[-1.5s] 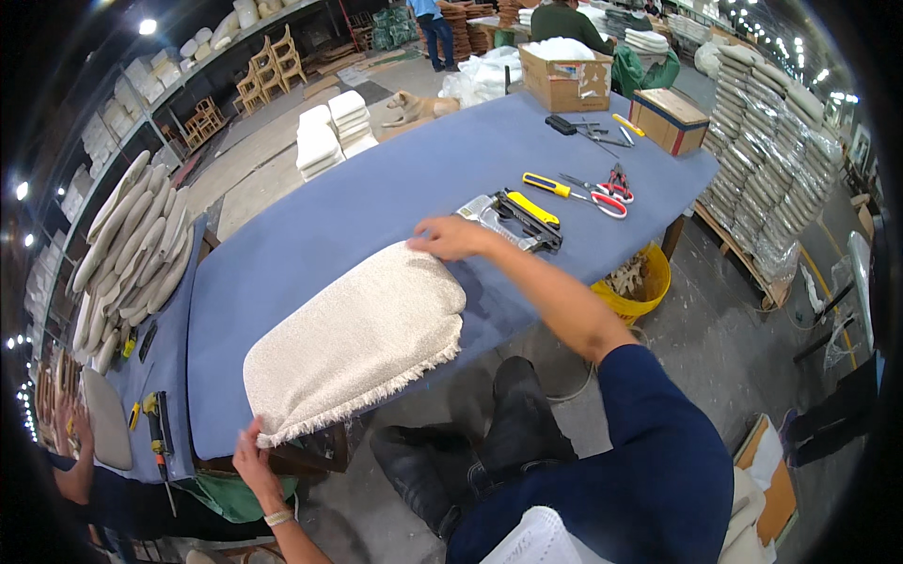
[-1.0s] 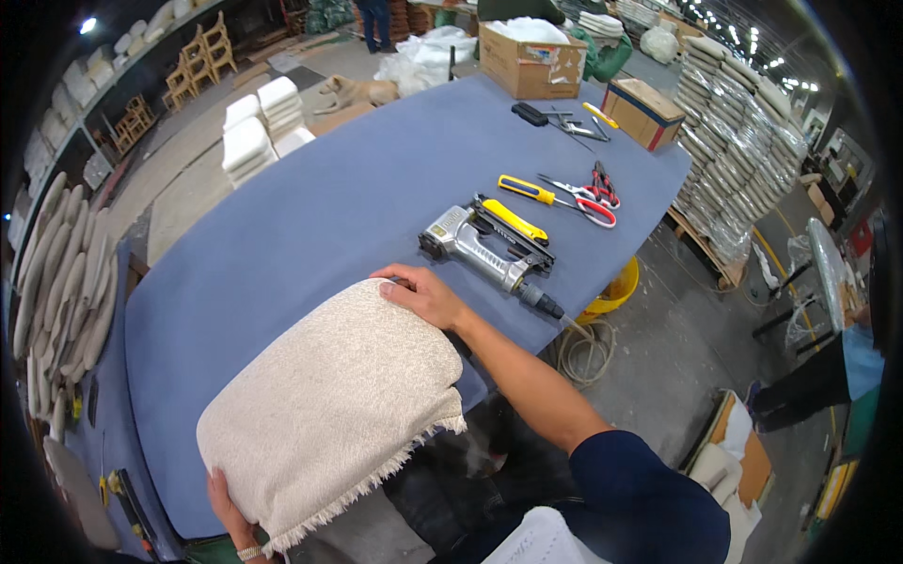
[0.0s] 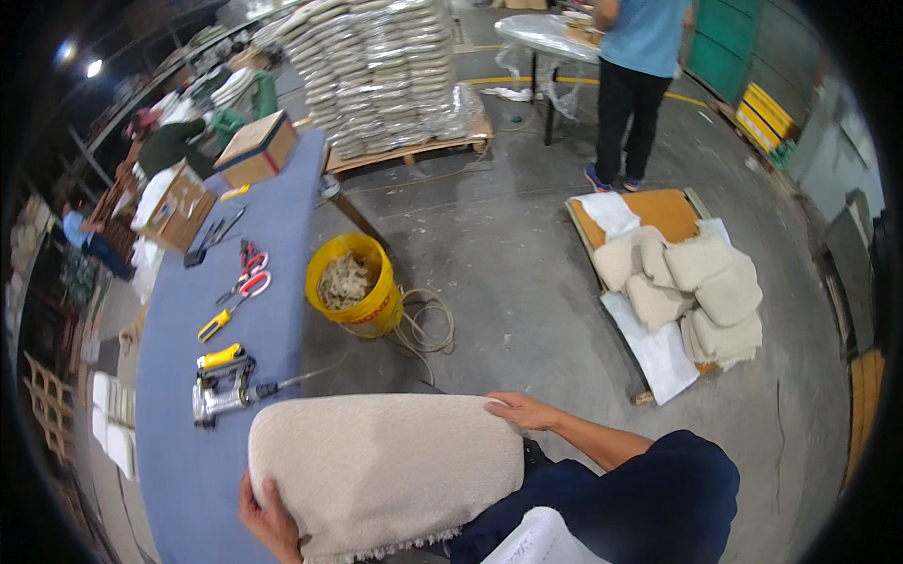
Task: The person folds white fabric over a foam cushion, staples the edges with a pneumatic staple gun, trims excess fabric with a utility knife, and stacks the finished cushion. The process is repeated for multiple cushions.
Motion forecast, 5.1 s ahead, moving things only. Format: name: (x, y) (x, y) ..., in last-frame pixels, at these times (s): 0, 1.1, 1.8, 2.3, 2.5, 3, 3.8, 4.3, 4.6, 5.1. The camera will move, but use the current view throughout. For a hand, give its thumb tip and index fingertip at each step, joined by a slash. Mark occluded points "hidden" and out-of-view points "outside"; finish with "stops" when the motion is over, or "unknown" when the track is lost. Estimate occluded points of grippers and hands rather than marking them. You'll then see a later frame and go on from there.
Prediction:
cream fabric cushion with frayed edge: (384, 470) (729, 271) (653, 286) hidden hidden hidden hidden hidden hidden hidden
foam cushion with open cream fabric cover: hidden hidden hidden hidden hidden hidden hidden hidden (168, 540) outside
left hand: (260, 487)/(248, 479) (384, 383)/(378, 366) (392, 433)/(385, 417) (332, 421)/(332, 400) (244, 466)/(248, 455) outside outside outside outside outside
right hand: (482, 406)/(475, 407) (710, 308)/(702, 305) (416, 419)/(414, 412) (433, 436)/(435, 433) (434, 445)/(438, 445) (221, 516)/(227, 503) unknown

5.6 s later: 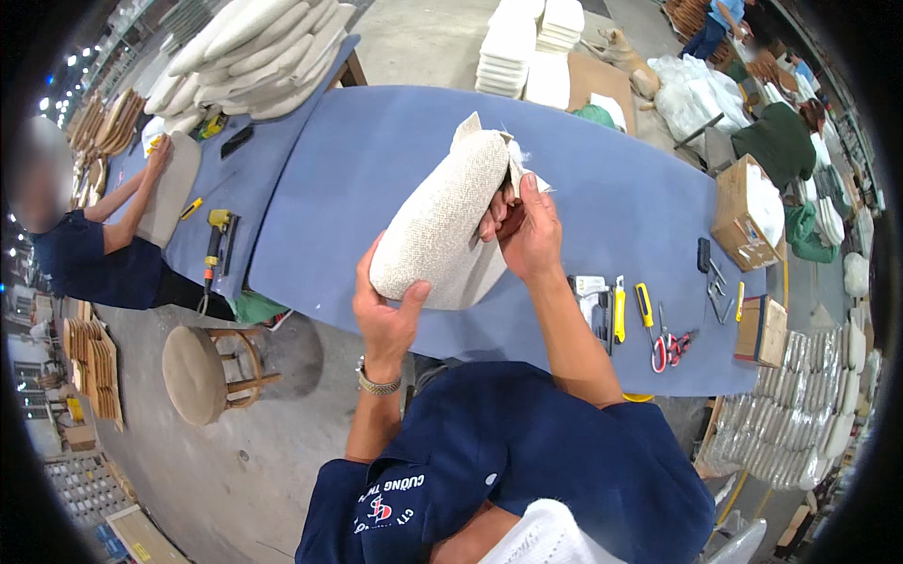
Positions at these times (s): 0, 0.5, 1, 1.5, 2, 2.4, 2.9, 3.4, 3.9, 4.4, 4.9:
foam cushion with open cream fabric cover: (449, 223) (531, 204) (534, 224) (498, 290) (501, 283) (498, 276) (449, 241) (409, 261) (431, 263) (444, 251) (463, 245)
left hand: (428, 279)/(381, 235) (539, 250)/(497, 205) (486, 294)/(457, 266) (524, 312)/(498, 275) (536, 278)/(511, 249) (495, 263)/(488, 227) (444, 153)/(448, 153) (341, 150)/(396, 181) (369, 163)/(391, 125) (414, 214)/(410, 175) (492, 160)/(494, 156)
right hand: (534, 174)/(506, 202) (593, 131)/(561, 140) (654, 110)/(615, 116) (569, 221)/(543, 225) (546, 207)/(531, 232) (566, 194)/(544, 204) (450, 229)/(459, 174) (418, 249)/(412, 192) (421, 223)/(425, 197) (429, 198)/(441, 181) (512, 132)/(513, 129)

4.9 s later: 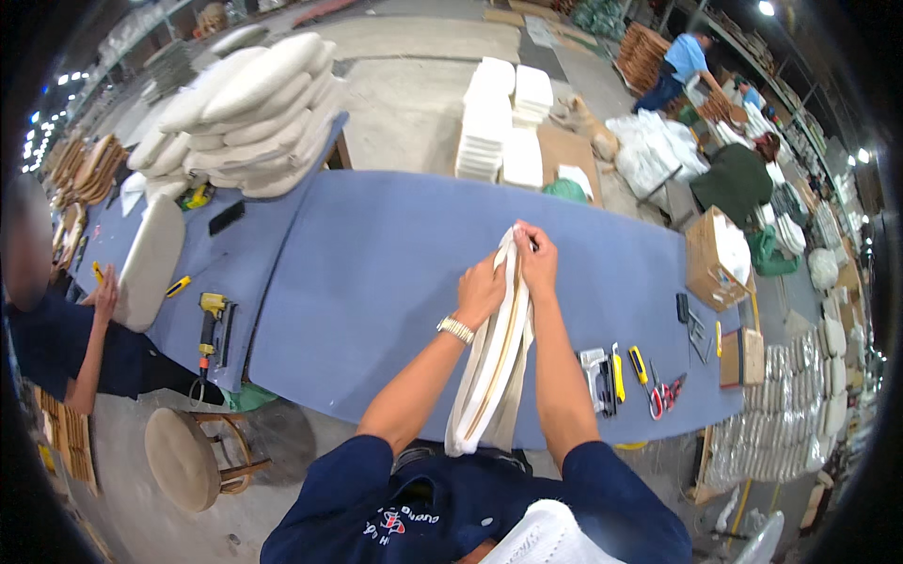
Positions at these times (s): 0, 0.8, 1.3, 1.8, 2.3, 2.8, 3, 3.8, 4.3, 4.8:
foam cushion with open cream fabric cover: (492, 345) (518, 338) (520, 348) (508, 316) (510, 304) (502, 298) (508, 298) (520, 297) (522, 303) (519, 307)
left hand: (504, 260)/(501, 254) (518, 280)/(522, 256) (529, 282)/(536, 256) (506, 230)/(522, 237) (542, 233)/(525, 255) (512, 253)/(512, 243) (517, 254)/(520, 246) (535, 241)/(542, 243) (540, 261)/(547, 242) (542, 269)/(546, 237)
right hand: (518, 231)/(517, 227) (540, 245)/(543, 247) (556, 254)/(554, 261) (541, 244)/(539, 252) (543, 237)/(540, 241) (532, 242)/(527, 246) (536, 247)/(532, 254) (536, 260)/(534, 268) (567, 333)/(573, 325) (586, 381)/(604, 358)

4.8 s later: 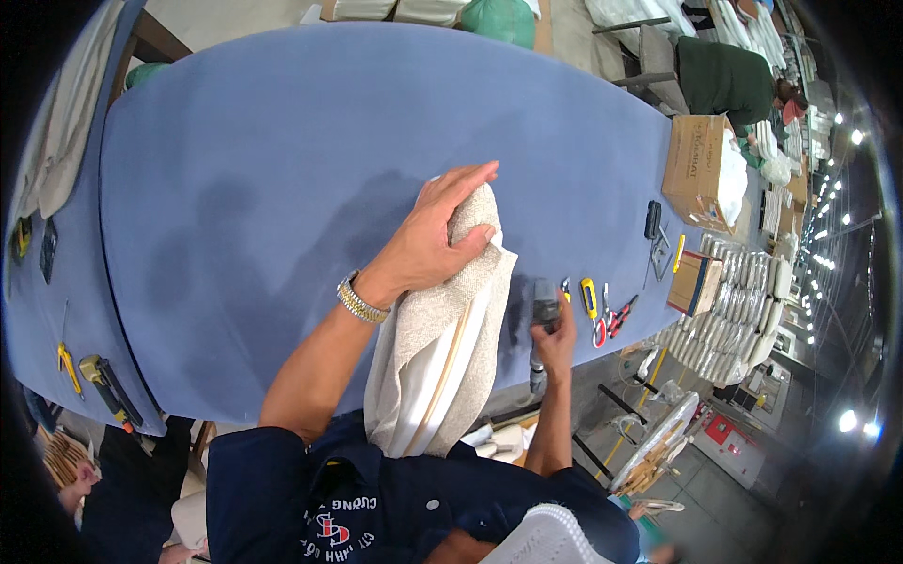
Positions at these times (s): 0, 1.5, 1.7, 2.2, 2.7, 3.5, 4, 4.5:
foam cushion with open cream fabric cover: (440, 324) (441, 303) (437, 305) (437, 304) (439, 301) (436, 309) (431, 302) (424, 310)
silver pneumatic staple gun: (545, 317) (549, 270) (551, 274) (544, 271) (544, 252) (512, 260) (495, 238) (499, 253)
left hand: (481, 231)/(492, 164) (476, 242)/(499, 166) (474, 245)/(499, 169) (476, 242)/(498, 168) (471, 240)/(498, 165) (480, 163)/(458, 202) (457, 144)/(466, 194) (460, 158)/(467, 194)
right hand: (529, 324)/(554, 292) (548, 299)/(532, 227) (548, 303)/(532, 230) (543, 297)/(527, 227) (543, 289)/(524, 206) (513, 288)/(489, 215) (494, 277)/(473, 192) (501, 297)/(479, 198)

